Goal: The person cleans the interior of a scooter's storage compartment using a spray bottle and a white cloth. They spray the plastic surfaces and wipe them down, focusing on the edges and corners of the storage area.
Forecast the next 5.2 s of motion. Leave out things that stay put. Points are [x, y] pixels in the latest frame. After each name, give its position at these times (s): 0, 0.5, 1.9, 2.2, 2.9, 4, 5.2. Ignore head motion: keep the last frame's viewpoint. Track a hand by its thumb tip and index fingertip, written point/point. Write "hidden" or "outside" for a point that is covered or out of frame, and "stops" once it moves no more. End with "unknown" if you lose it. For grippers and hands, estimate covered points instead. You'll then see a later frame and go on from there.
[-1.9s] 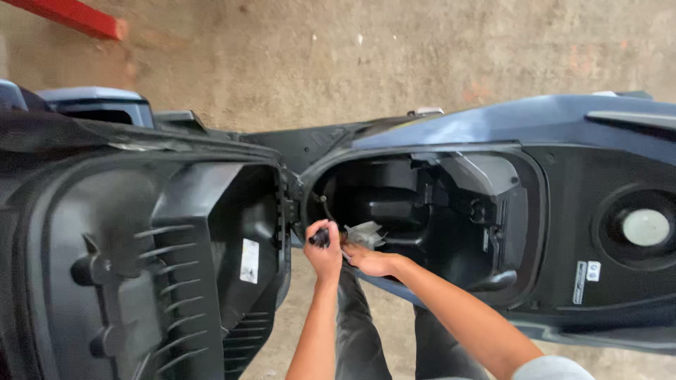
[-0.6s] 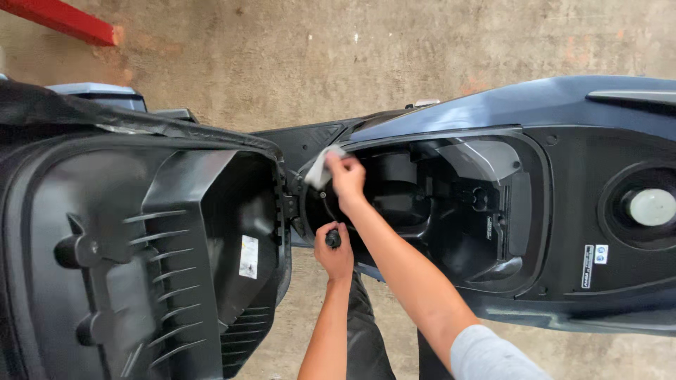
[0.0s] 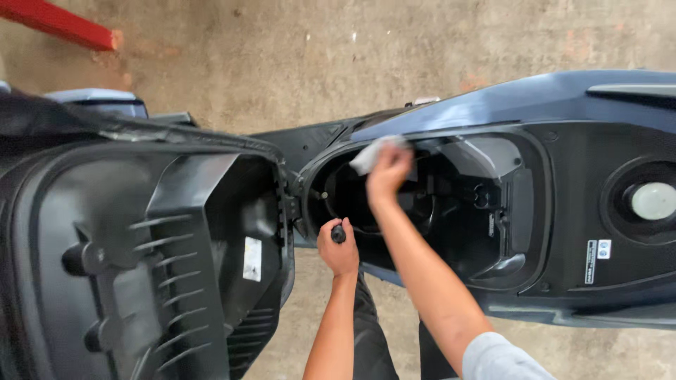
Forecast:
black spray bottle with yellow label: [338, 233] [339, 233] [335, 232] [336, 231] [336, 227] [402, 229] [413, 245]
white cloth: [373, 155] [362, 165] [437, 200] [400, 230] [430, 243] [498, 200] [469, 155]
left hand: [346, 220]/[338, 222] [348, 218]/[340, 220] [345, 218]/[336, 219] [347, 216]/[338, 218] [347, 211]/[337, 214] [422, 221]/[409, 219] [435, 236]/[419, 235]
right hand: [388, 145]/[388, 150] [363, 160]/[369, 155] [409, 207]/[412, 193] [375, 239]/[375, 227] [409, 255]/[404, 244] [472, 240]/[488, 199] [480, 191]/[459, 168]

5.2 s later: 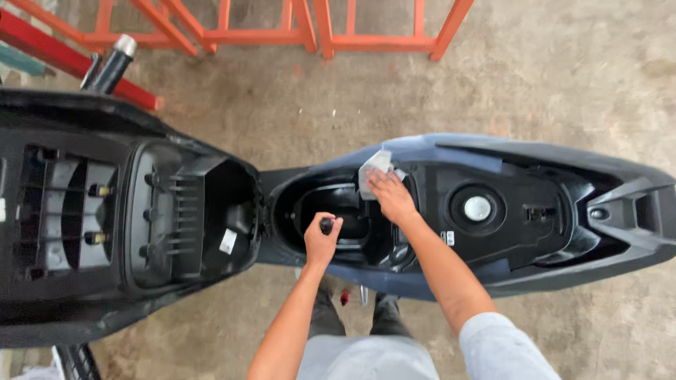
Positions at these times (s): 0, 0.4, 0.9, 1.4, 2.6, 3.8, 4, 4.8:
black spray bottle with yellow label: [326, 225] [317, 231] [305, 225] [288, 219] [281, 229] [275, 231] stops
white cloth: [375, 172] [393, 174] [325, 169] [320, 162] [288, 179] [283, 181] [294, 178] [281, 205]
left hand: [341, 219]/[332, 219] [330, 224]/[323, 224] [317, 216]/[311, 217] [300, 212]/[284, 208] [289, 220]/[275, 218] [280, 226]/[262, 225] [280, 227]/[264, 226] [283, 229]/[266, 221]
right hand: [385, 197]/[370, 181] [388, 190]/[390, 170] [324, 180]/[321, 169] [317, 173]/[319, 168] [285, 188]/[285, 184] [276, 192]/[278, 189] [295, 179]/[298, 182] [285, 238]/[277, 228]

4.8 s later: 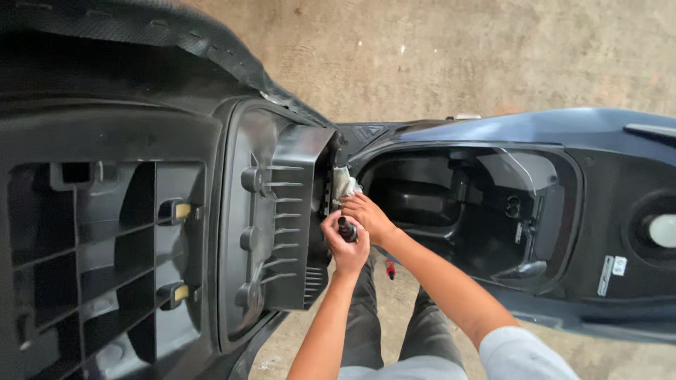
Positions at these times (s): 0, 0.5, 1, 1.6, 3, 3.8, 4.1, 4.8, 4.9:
black spray bottle with yellow label: [348, 230] [331, 227] [329, 232] [329, 222] [331, 222] [339, 229] [364, 243] [400, 225] [404, 233]
white cloth: [345, 185] [352, 214] [351, 190] [346, 177] [355, 169] [403, 261] [402, 264] [405, 264] [410, 264]
left hand: [360, 224]/[340, 212] [339, 216]/[320, 208] [342, 224]/[318, 213] [337, 212]/[318, 203] [340, 212]/[337, 212] [344, 214]/[335, 206] [368, 220]/[358, 210] [412, 265]/[387, 244] [408, 261]/[400, 250]
right hand: [349, 226]/[339, 213] [358, 243]/[347, 234] [371, 168]/[363, 156] [355, 173]/[353, 160] [343, 183]/[347, 169] [392, 269]/[393, 270] [397, 237]/[395, 231] [390, 239]/[386, 234] [393, 242]/[386, 239]

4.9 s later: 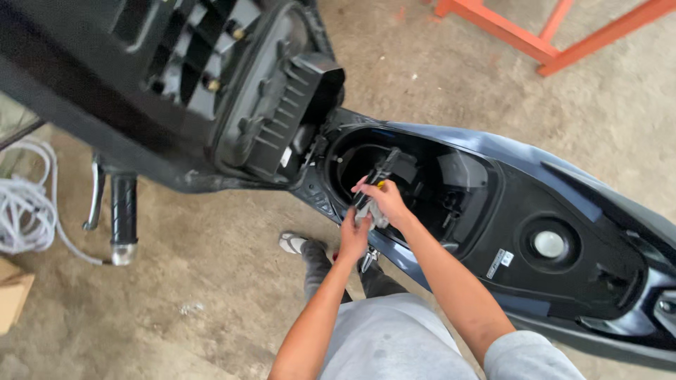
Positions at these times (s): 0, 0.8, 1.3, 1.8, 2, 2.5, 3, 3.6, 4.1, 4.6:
black spray bottle with yellow label: [374, 184] [365, 209] stops
white cloth: [370, 214] [322, 179] [332, 198] [336, 201] [323, 193] [327, 184] [330, 179] [331, 185] [320, 166] [324, 165]
left hand: [369, 214]/[365, 207] [321, 177]/[314, 177] [324, 192]/[321, 194] [330, 197]/[327, 197] [319, 192]/[315, 191] [335, 182]/[325, 175] [336, 188]/[323, 173] [332, 196]/[328, 181] [329, 168]/[320, 158] [327, 172]/[322, 156]
right hand: [363, 187]/[359, 185] [355, 216]/[369, 206] [354, 215]/[366, 206] [354, 215]/[367, 208] [355, 214]/[369, 208] [354, 214]/[368, 208] stops

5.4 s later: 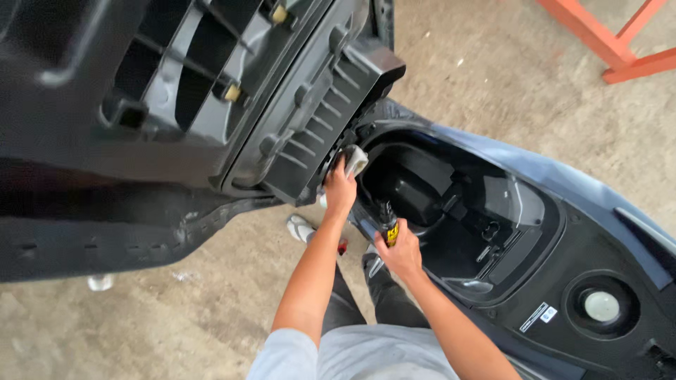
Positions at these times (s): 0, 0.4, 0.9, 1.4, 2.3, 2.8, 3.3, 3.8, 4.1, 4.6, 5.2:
white cloth: [352, 163] [346, 202] [350, 185] [354, 177] [358, 180] [353, 166] [352, 169] [365, 151] [361, 145] [362, 165] [359, 173]
left hand: [350, 172]/[342, 154] [350, 207]/[350, 205] [350, 190]/[343, 177] [351, 185]/[346, 176] [354, 188]/[350, 171] [347, 165]/[342, 162] [350, 172]/[346, 167] [363, 137]/[358, 129] [374, 135]/[364, 127] [364, 142]/[356, 141] [357, 155]/[356, 148]

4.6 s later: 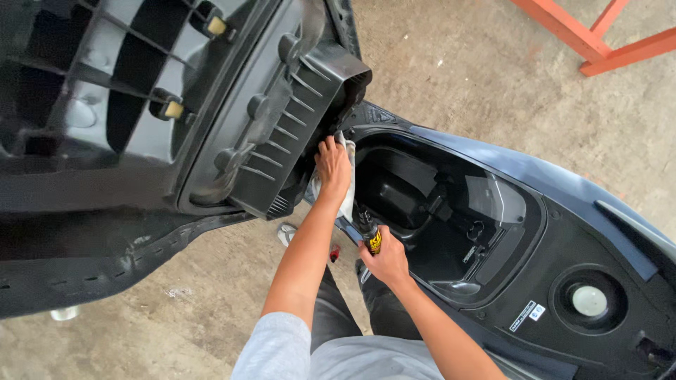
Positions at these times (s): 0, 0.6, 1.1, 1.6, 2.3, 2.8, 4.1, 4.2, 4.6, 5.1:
black spray bottle with yellow label: [371, 235] [373, 238] [375, 235] [450, 242] [473, 258] [477, 256] stops
white cloth: [344, 172] [341, 181] [343, 174] [387, 250] [358, 221] [360, 224] [345, 202] [359, 217] [392, 248] [379, 243]
left hand: [344, 149]/[337, 148] [338, 163]/[337, 155] [348, 178]/[351, 167] [392, 255]/[386, 237] [369, 228]/[341, 217] [375, 229]/[343, 211] [359, 211]/[340, 186] [373, 228]/[349, 204] [409, 264]/[391, 237] [365, 216]/[335, 202]
right hand: [361, 243]/[375, 230] [361, 245]/[378, 231] [362, 242]/[380, 232] [426, 243]/[434, 240] [456, 261]/[471, 259] [458, 260]/[475, 260] stops

